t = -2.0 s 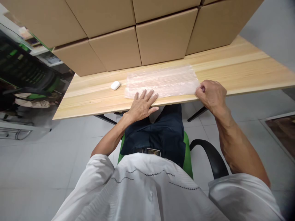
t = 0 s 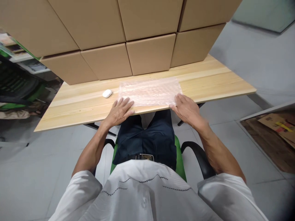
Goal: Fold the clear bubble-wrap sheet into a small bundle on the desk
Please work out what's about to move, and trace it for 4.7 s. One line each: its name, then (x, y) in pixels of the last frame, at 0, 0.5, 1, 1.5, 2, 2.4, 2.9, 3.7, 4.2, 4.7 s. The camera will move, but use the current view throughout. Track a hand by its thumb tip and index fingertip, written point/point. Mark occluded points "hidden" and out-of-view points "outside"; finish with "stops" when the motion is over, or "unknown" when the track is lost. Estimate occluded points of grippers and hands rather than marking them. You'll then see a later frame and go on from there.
clear bubble-wrap sheet: (150, 93) (155, 92) (159, 99) (145, 107) (145, 103) (139, 105) (148, 99) (148, 100) (150, 98) (149, 93)
left hand: (132, 110)/(132, 102) (132, 94)/(133, 93) (140, 92)/(141, 86) (153, 97)/(157, 91) (164, 95)/(165, 92) (145, 98)/(145, 88) (137, 99)/(138, 91) (126, 107)/(126, 98) (124, 115)/(128, 110) (120, 102)/(116, 108)
right hand: (171, 104)/(173, 96) (176, 111)/(172, 105) (162, 126)/(161, 129) (114, 114)/(112, 116) unknown

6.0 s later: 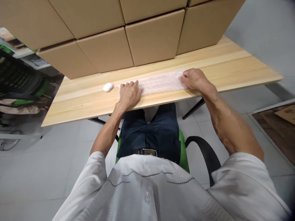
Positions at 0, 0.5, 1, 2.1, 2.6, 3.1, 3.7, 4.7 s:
left hand: (140, 88)/(139, 85) (141, 87)/(138, 88) (138, 87)/(138, 87) (159, 96)/(157, 84) (154, 97)/(151, 85) (149, 96)/(145, 87) (149, 96)/(145, 87) (136, 99)/(131, 91)
right hand: (182, 78)/(182, 84) (182, 78)/(182, 82) (178, 75)/(178, 77) (179, 76)/(179, 78) (177, 75)/(178, 77) (180, 73)/(182, 78) (150, 94)/(147, 85) (168, 89)/(168, 81)

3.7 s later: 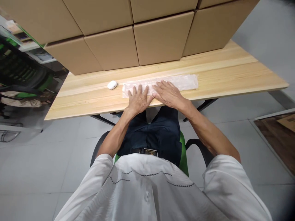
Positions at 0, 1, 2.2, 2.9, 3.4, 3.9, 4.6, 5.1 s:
clear bubble-wrap sheet: (160, 85) (161, 85) (163, 86) (169, 89) (168, 92) (171, 92) (162, 94) (163, 92)
left hand: (152, 96)/(148, 87) (139, 98)/(134, 90) (139, 101)/(134, 92) (133, 108)/(137, 95) (133, 111)/(144, 103) (151, 104)/(159, 98) (153, 109)/(157, 106) (158, 107)/(158, 107)
right hand: (153, 94)/(151, 85) (171, 90)/(172, 82) (146, 101)/(142, 89) (159, 106)/(153, 99) (166, 106)/(157, 102) (175, 102)/(164, 103) (169, 105)/(161, 99) (170, 108)/(164, 104)

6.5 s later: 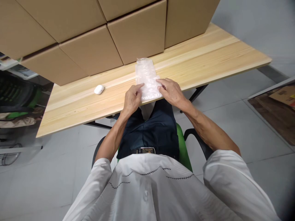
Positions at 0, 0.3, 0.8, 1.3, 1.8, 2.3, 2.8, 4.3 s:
left hand: (142, 90)/(144, 84) (139, 94)/(143, 92) (155, 94)/(155, 83) (159, 103)/(155, 86) (156, 104)/(155, 87) (149, 95)/(149, 82) (143, 86)/(141, 92) (146, 71)/(139, 62)
right hand: (155, 86)/(153, 81) (156, 87)/(154, 83) (157, 88)/(155, 88) (156, 88)/(154, 87) (157, 102)/(152, 85) (158, 91)/(152, 83) (154, 83)/(159, 85) (151, 70)/(154, 73)

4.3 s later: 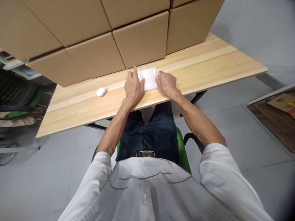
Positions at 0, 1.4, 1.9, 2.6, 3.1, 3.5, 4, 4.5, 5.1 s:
clear bubble-wrap sheet: (148, 79) (149, 79) (147, 83) (149, 82) (148, 80) (149, 80) (147, 83) (148, 82) (151, 87)
left hand: (147, 75)/(141, 66) (145, 82)/(146, 79) (145, 87)/(145, 80) (150, 90)/(146, 80) (152, 88)/(147, 78) (151, 88)/(149, 79) (153, 91)/(151, 81) (152, 91)/(150, 80) (149, 92)/(148, 84)
right hand: (152, 75)/(155, 77) (155, 84)/(150, 85) (152, 89)/(148, 88) (156, 89)/(153, 86) (155, 90)/(152, 90) (150, 82)/(148, 79) (144, 83)/(141, 80) (149, 80)/(146, 78) (155, 85)/(154, 89)

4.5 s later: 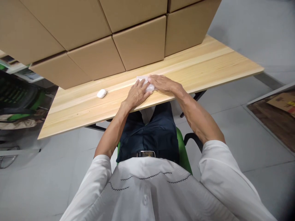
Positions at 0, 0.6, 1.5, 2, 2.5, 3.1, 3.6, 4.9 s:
left hand: (152, 92)/(150, 82) (149, 93)/(148, 85) (146, 86)/(142, 75) (146, 90)/(142, 77) (147, 99)/(146, 81) (149, 95)/(145, 82) (147, 94)/(145, 83) (145, 97)/(150, 88)
right hand: (149, 81)/(146, 79) (155, 86)/(154, 90) (149, 102)/(148, 92) (153, 92)/(150, 94) (152, 97)/(151, 99) (148, 92)/(147, 92) (155, 91)/(150, 88) (151, 105)/(147, 98)

